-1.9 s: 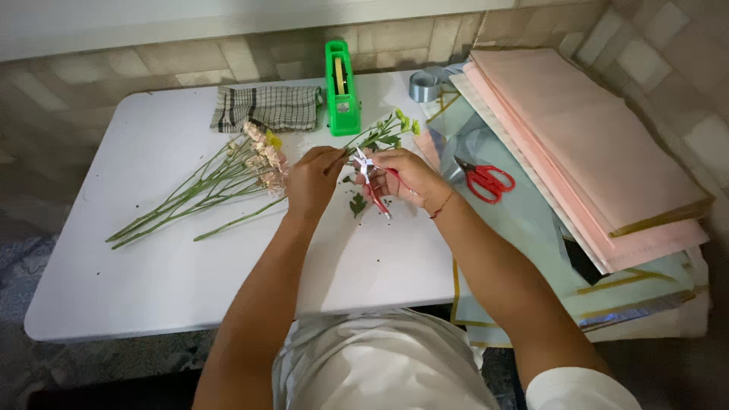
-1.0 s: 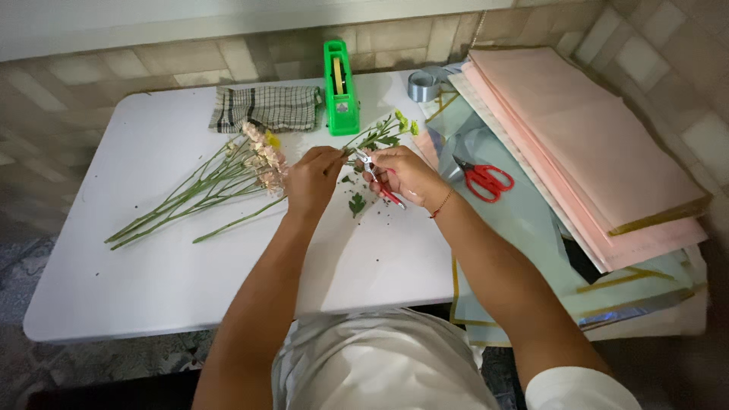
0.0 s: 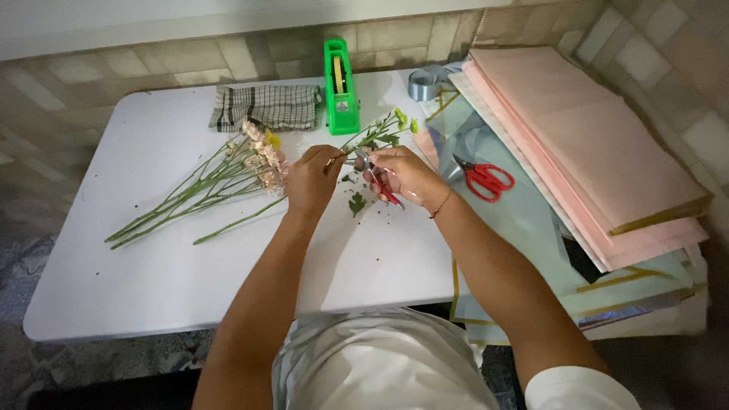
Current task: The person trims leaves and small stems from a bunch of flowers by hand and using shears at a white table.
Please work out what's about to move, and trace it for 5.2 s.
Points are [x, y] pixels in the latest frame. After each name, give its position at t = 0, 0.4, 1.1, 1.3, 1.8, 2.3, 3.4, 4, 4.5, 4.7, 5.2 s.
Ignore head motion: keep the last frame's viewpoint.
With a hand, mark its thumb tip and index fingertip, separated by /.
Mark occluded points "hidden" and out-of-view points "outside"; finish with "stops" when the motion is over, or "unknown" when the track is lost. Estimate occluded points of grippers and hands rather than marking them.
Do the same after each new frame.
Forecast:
flower stem with yellow-green blooms: [349, 145] [350, 145] [350, 150] [349, 148] [351, 154] [334, 137] [348, 140] stops
left hand: [341, 158]/[341, 155] [342, 157]/[342, 155] [336, 153]/[333, 150] [336, 151]/[334, 148] [344, 156]/[343, 149] [325, 149]/[323, 141] [336, 152]/[342, 150] stops
right hand: [369, 159]/[361, 164] [370, 158]/[363, 163] [370, 159]/[362, 166] [373, 150]/[360, 152] [372, 152]/[365, 146] [379, 158]/[365, 156] [370, 158]/[358, 156] [369, 156]/[356, 164] stops

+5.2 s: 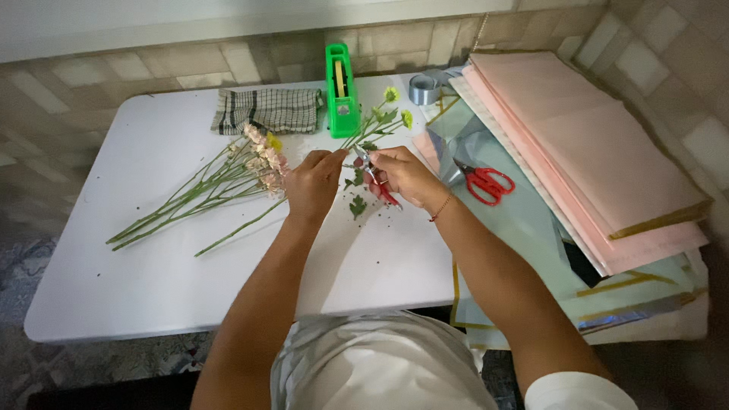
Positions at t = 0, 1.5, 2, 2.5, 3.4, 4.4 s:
red-handled pruning shears: [375, 177] [379, 174] [375, 176] [375, 176] [374, 174] [360, 162]
right hand: [369, 157]/[360, 169] [374, 158]/[367, 168] [372, 160]/[359, 166] [371, 159]/[360, 168] [372, 157]/[359, 154] [355, 164]/[357, 152]

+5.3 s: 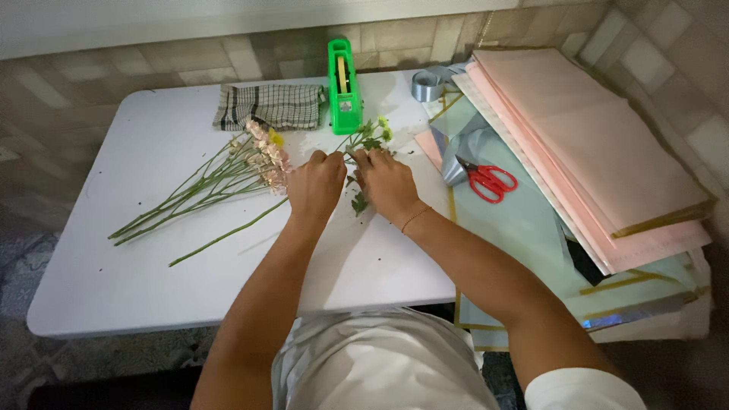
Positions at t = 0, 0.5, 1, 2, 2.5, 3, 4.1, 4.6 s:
red-handled pruning shears: [355, 162] [376, 177] [372, 173] [375, 173] stops
left hand: [334, 164]/[335, 167] [332, 159]/[337, 156] [339, 153]/[342, 153] [338, 152]/[342, 150] [338, 151]/[342, 153] [340, 152]/[346, 150] [345, 150]/[345, 149] [345, 156]/[347, 154]
right hand: [355, 170]/[359, 157] [365, 156]/[361, 153] [368, 156]/[355, 162] [365, 153]/[363, 168] [366, 159]/[359, 171] [368, 153]/[362, 168] [369, 160]/[361, 173] [371, 159]/[362, 172]

